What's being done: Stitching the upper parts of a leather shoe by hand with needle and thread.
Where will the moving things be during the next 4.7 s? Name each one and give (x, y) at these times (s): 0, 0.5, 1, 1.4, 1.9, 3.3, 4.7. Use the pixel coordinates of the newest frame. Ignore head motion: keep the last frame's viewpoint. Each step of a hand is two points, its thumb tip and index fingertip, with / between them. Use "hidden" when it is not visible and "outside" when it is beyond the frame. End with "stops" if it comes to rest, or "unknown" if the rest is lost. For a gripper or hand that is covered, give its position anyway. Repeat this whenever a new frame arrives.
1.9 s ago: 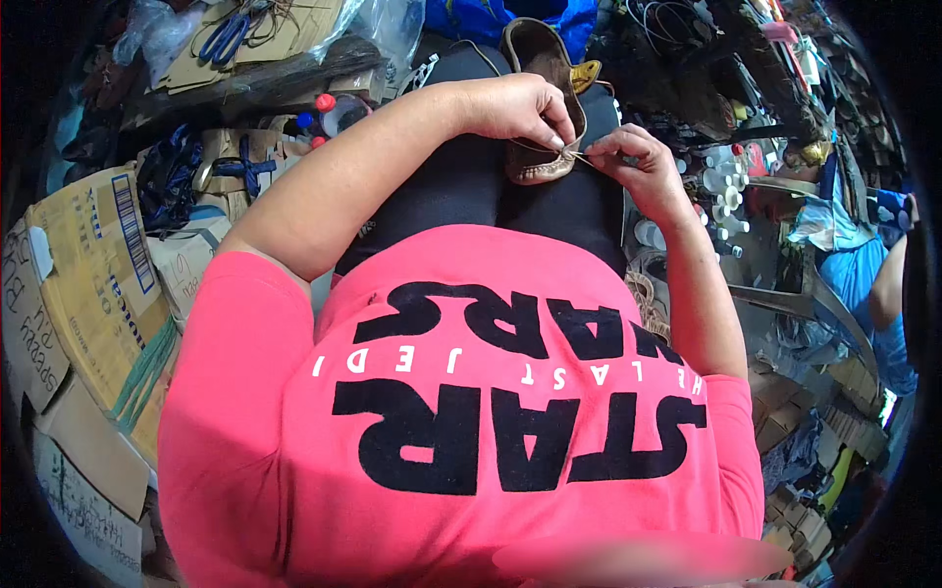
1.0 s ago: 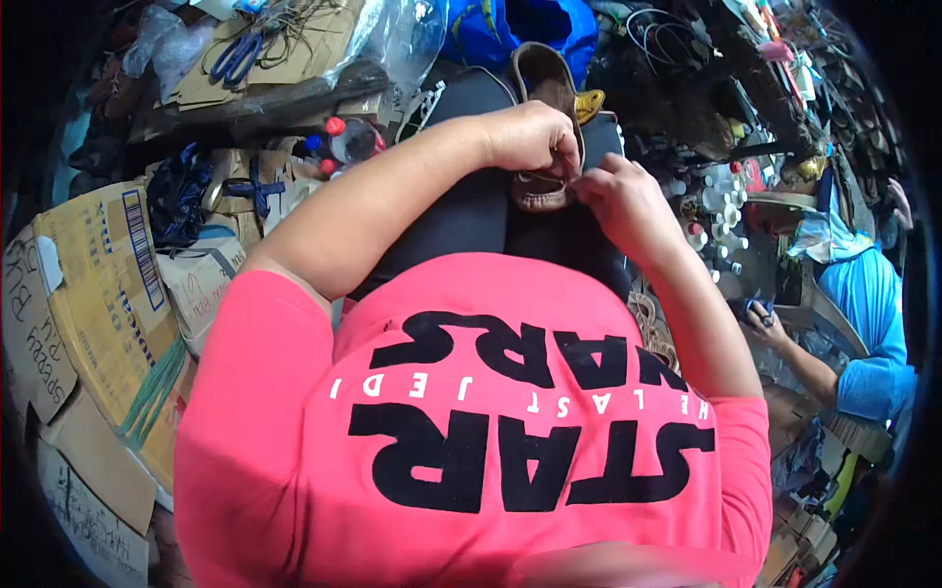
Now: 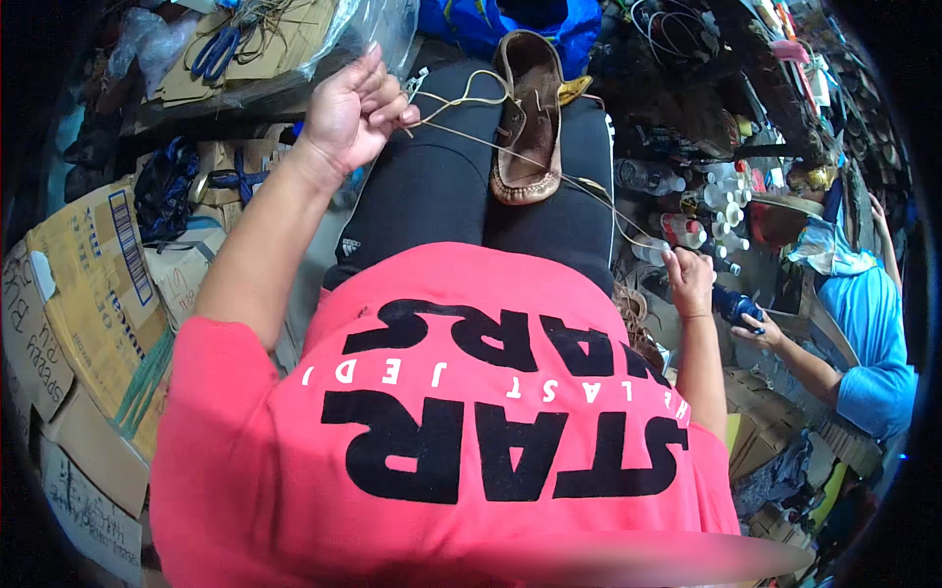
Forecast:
brown leather shoe upper: (527, 118) (538, 115) (515, 88) (542, 91) (601, 138) (618, 162) (627, 151)
blue plastic tote bag: (508, 24) (508, 24) (508, 24) (508, 24) (508, 24) outside outside
tan thread with needles: (545, 171) (485, 136) stops
left hand: (367, 35)/(352, 85) (523, 66)/(476, 51) (454, 45)/(443, 23) (473, 40)/(455, 26) (504, 43)/(496, 18) (501, 19)/(473, 22) outside
right hand: (662, 250)/(670, 262) (588, 169)/(584, 115) (546, 154)/(563, 128) (560, 168)/(567, 161) (611, 208)/(626, 210) (630, 213)/(642, 221) (641, 200)/(642, 201)

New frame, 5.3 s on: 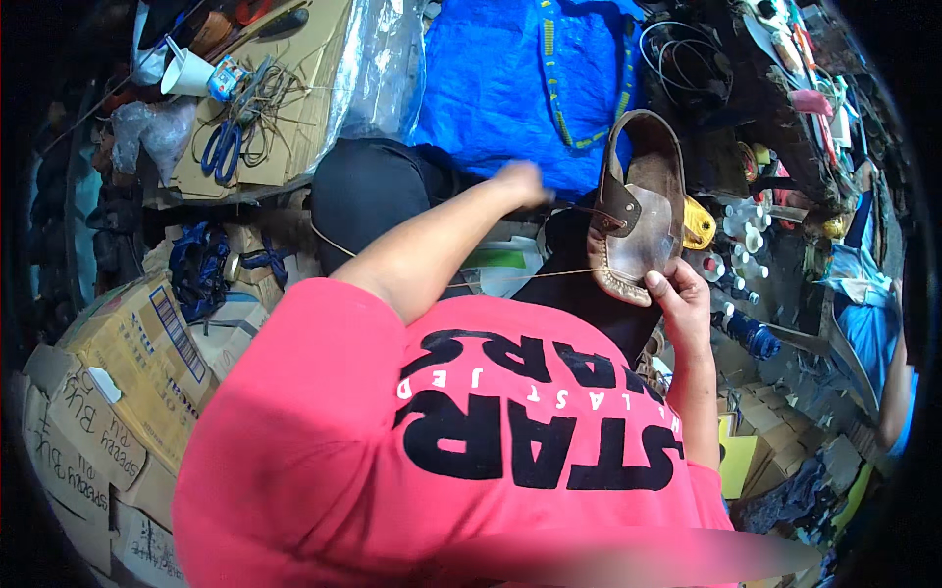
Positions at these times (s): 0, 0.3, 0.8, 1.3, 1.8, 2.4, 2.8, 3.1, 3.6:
brown leather shoe upper: (639, 209) (649, 209) (654, 204) (654, 211) (661, 242) (637, 278) (646, 306) (640, 301) (637, 298)
blue plastic tote bag: (523, 91) (528, 89) (527, 82) (530, 92) (521, 71) (506, 107) (507, 78) (517, 50) (465, 35)
left hand: (558, 189)/(538, 186) (522, 171)/(499, 187) (510, 166)/(496, 175) (523, 111)/(525, 120) outside (508, 100)/(551, 59) (493, 16)/(495, 17) outside outside
right hand: (649, 277)/(654, 285) (650, 287)/(654, 293) (649, 282)/(655, 291) (653, 271)/(655, 277) (656, 279)/(659, 287) (651, 314)/(651, 313) (667, 342)/(663, 334) (661, 335)/(657, 330) (656, 330)/(653, 326)

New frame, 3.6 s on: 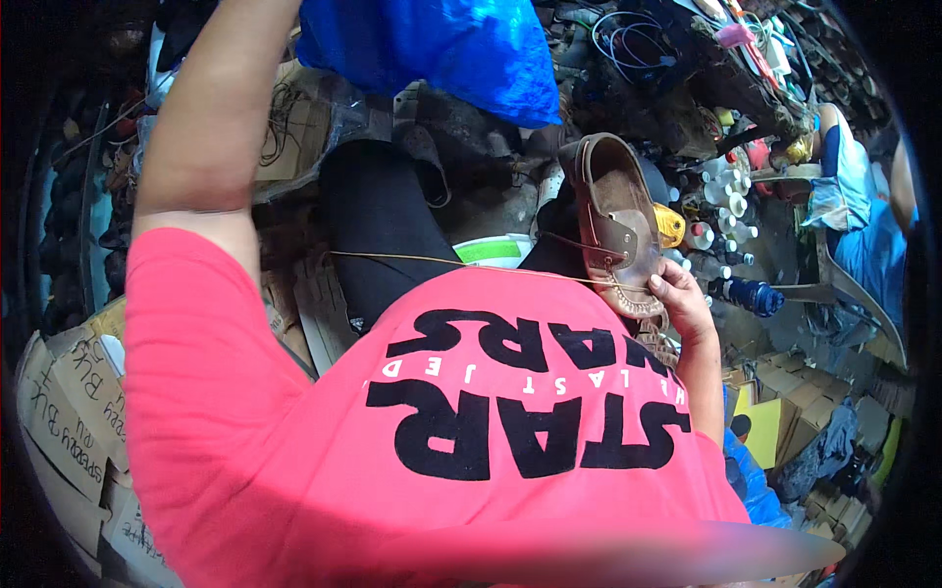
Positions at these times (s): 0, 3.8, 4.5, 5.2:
brown leather shoe upper: (615, 225) (525, 237) stops
blue plastic tote bag: (434, 47) (749, 292) (733, 311) outside
left hand: outside (701, 340)/(767, 322) (745, 347)/(758, 320) (697, 188)/(709, 180)
right hand: (651, 278)/(648, 277) (814, 302)/(813, 263) (716, 322)/(772, 298) outside

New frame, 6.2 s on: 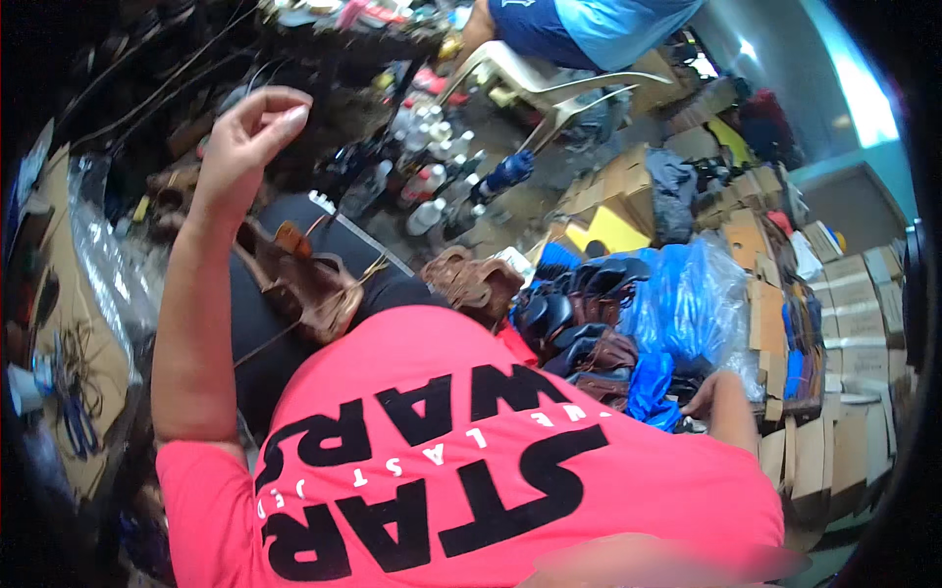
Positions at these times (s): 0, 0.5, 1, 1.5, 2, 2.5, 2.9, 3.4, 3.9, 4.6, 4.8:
brown leather shoe upper: (302, 282) (302, 282) (284, 286) (332, 252) (372, 236) (365, 239) (366, 239) (363, 239) (361, 238) (321, 160) (308, 189)
left hand: (298, 114)/(306, 103) (157, 229)/(154, 226) (298, 338)/(275, 309) (338, 322)/(330, 284) (364, 307)/(369, 264) (358, 305)/(359, 271) (358, 300)/(358, 277) (354, 300)/(355, 276) (351, 298)/(352, 274) (269, 150)/(265, 143) (306, 235)/(289, 229)
right hand: (681, 413)/(695, 424) (363, 188)/(346, 179) (349, 286)/(338, 277) (405, 262)/(419, 251) (438, 256)/(453, 254) (437, 257)/(448, 250) (438, 256)/(448, 251) (434, 253)/(447, 250) (433, 252)/(445, 249) (389, 159)/(395, 162) (363, 196)/(368, 189)

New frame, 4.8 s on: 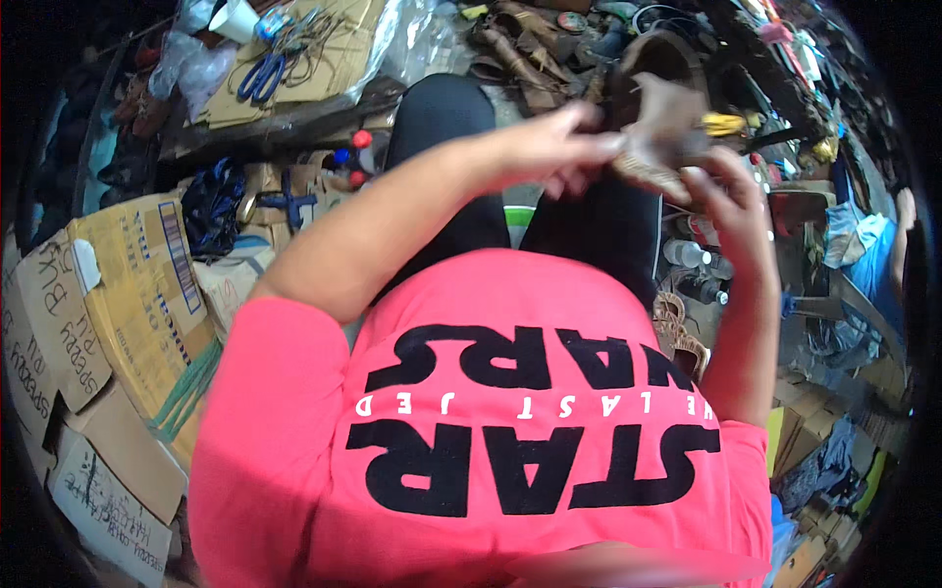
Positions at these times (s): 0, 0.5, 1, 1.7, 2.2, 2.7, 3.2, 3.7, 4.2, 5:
brown leather shoe upper: (659, 115) (569, 123) (582, 126) (694, 176) (719, 213) (615, 127) (575, 128) stops
tan thread with needles: (633, 268) (633, 268) (633, 268) (547, 113) (507, 126) (493, 132) (554, 158) (625, 196) (624, 182) (610, 175)
brown leather lace: hidden (497, 123) (503, 125) (522, 133) hidden hidden hidden hidden hidden hidden
left hand: (621, 146)/(604, 130) (505, 80)/(479, 56) (567, 91)/(558, 68) unknown
right hand: (686, 176)/(692, 176) (597, 176)/(607, 175) (603, 167)/(621, 172) (698, 226)/(699, 246) (717, 258)/(716, 279) (635, 174)/(651, 183) (602, 161)/(621, 155) (631, 206)/(651, 216) (656, 209)/(645, 190) (643, 191)/(630, 178)

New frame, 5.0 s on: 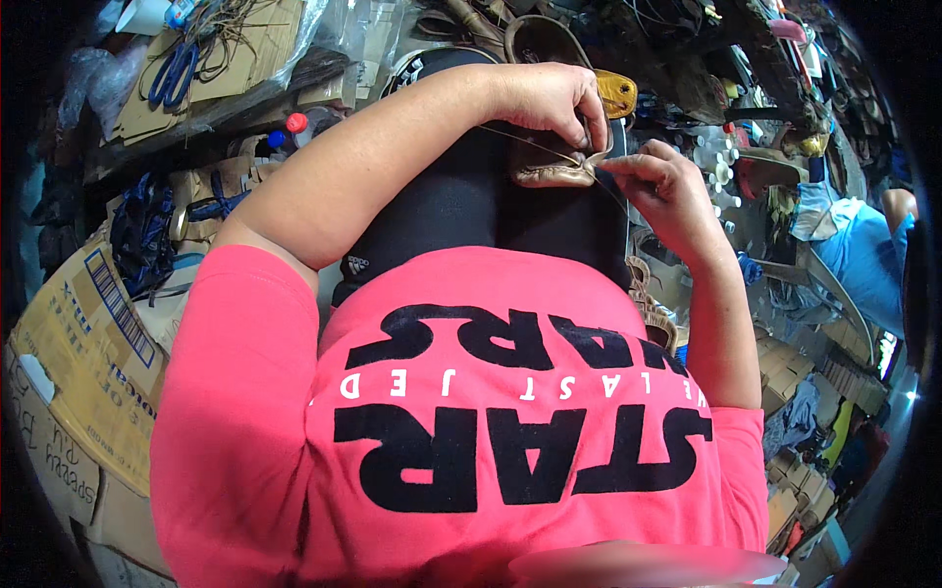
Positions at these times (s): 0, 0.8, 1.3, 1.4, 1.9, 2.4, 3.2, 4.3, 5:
tan thread with needles: (593, 168) (588, 170) (588, 171) (591, 170) (592, 166) (541, 147) (561, 158) (570, 158) (595, 181)
left hand: (578, 152)/(597, 152) (578, 158)/(596, 160) (568, 166)/(599, 162) (569, 165)/(600, 160) (568, 165)/(598, 159) (490, 86)/(552, 83) (526, 150)/(553, 152) (545, 154)/(549, 145) (543, 154)/(546, 150)
right hand: (626, 181)/(612, 166) (626, 187)/(606, 168) (618, 189)/(604, 170) (621, 188)/(605, 171) (620, 179)/(604, 166) (608, 187)/(595, 170) (617, 179)/(589, 163) (587, 170)/(580, 155) (624, 194)/(629, 188)

